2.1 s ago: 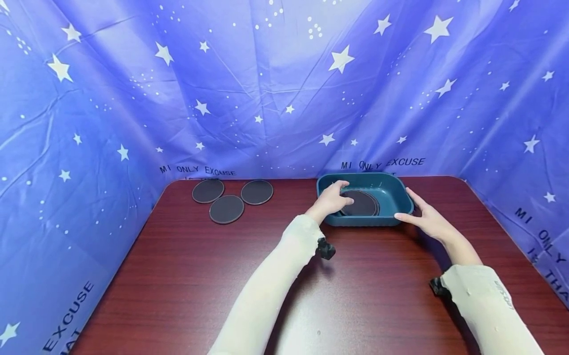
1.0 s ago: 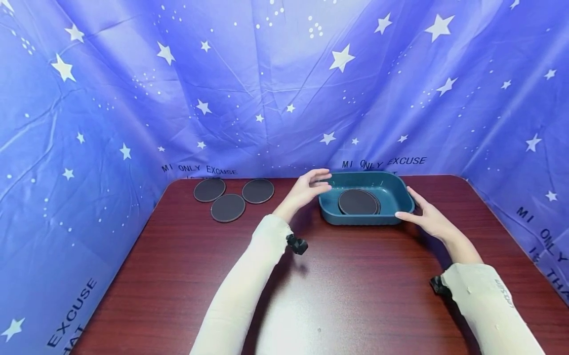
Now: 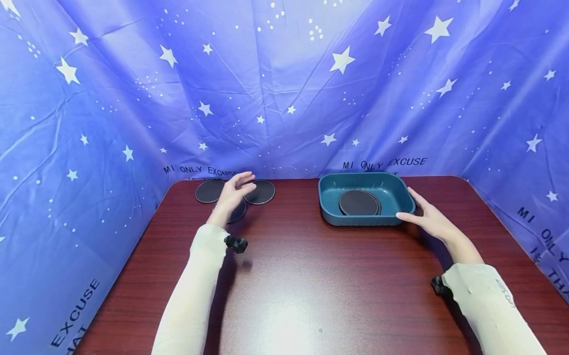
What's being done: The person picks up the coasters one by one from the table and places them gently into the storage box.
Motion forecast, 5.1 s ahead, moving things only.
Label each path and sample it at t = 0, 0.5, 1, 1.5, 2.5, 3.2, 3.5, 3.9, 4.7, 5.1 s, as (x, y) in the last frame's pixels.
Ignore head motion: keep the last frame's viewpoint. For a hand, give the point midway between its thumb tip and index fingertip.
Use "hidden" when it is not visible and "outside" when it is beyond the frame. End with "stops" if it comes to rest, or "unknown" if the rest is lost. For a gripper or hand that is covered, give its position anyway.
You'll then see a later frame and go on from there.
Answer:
left hand: (257, 178) (230, 187) (217, 195) (215, 201) (225, 208) (226, 208) (228, 208) (230, 208) (221, 209) (219, 209)

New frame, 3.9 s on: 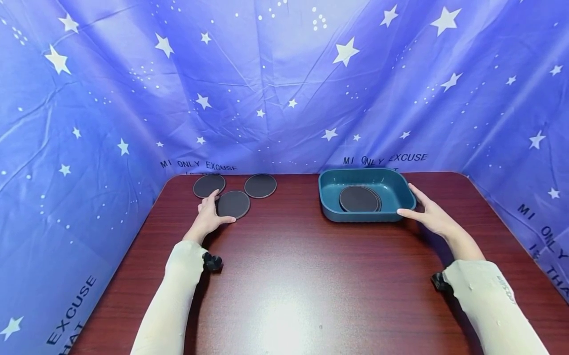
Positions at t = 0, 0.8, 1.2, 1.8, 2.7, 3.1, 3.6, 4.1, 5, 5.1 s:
round dark gray coaster: (233, 204) (228, 202) (228, 203) (233, 197) (260, 188) (273, 185) (290, 182) (306, 181) (341, 185) (344, 186)
left hand: (229, 204) (220, 205) (217, 205) (222, 200) (248, 189) (262, 185) (279, 182) (296, 179) (331, 181) (334, 182)

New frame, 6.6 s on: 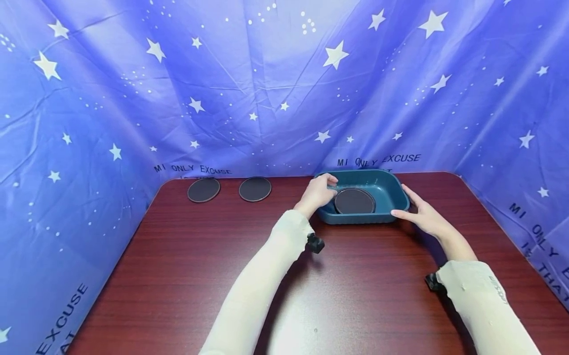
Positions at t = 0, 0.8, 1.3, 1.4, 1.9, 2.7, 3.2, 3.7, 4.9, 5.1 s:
left hand: (341, 186) (303, 160) (254, 153) (244, 152) (205, 160) (193, 175) (194, 186) (202, 189) (209, 194) (208, 195)

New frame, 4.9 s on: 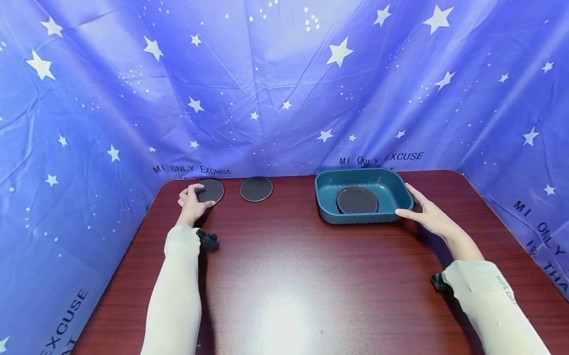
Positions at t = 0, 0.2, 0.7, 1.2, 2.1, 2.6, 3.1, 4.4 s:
round dark gray coaster: (209, 191) (208, 191) (203, 193) (205, 192) (214, 192) (223, 189) (234, 188) (274, 186)
left hand: (209, 195) (208, 196) (199, 195) (197, 195) (203, 196) (211, 192) (223, 189) (262, 185)

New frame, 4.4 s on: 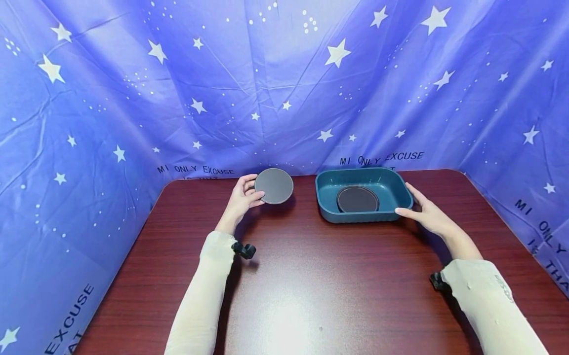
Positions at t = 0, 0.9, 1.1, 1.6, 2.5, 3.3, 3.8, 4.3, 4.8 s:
round dark gray coaster: (274, 185) (312, 181) (320, 181) (343, 185) (359, 196) (360, 201) stops
left hand: (263, 184) (302, 177) (311, 176) (335, 177) (353, 186) (339, 174) (306, 165) (277, 165) (260, 172)

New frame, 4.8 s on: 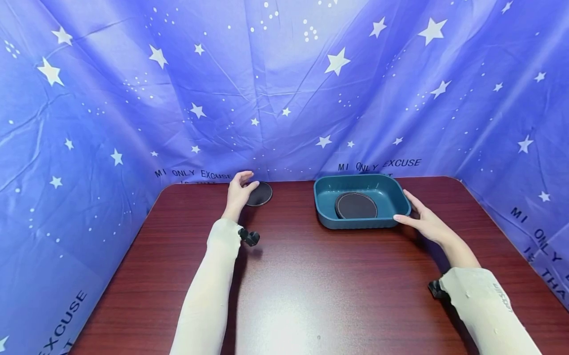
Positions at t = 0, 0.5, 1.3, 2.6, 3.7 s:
round dark gray coaster: (259, 194) (259, 194) (256, 192) (269, 187) (340, 195)
left hand: (258, 177) (250, 187) (257, 192) (261, 184) (329, 184)

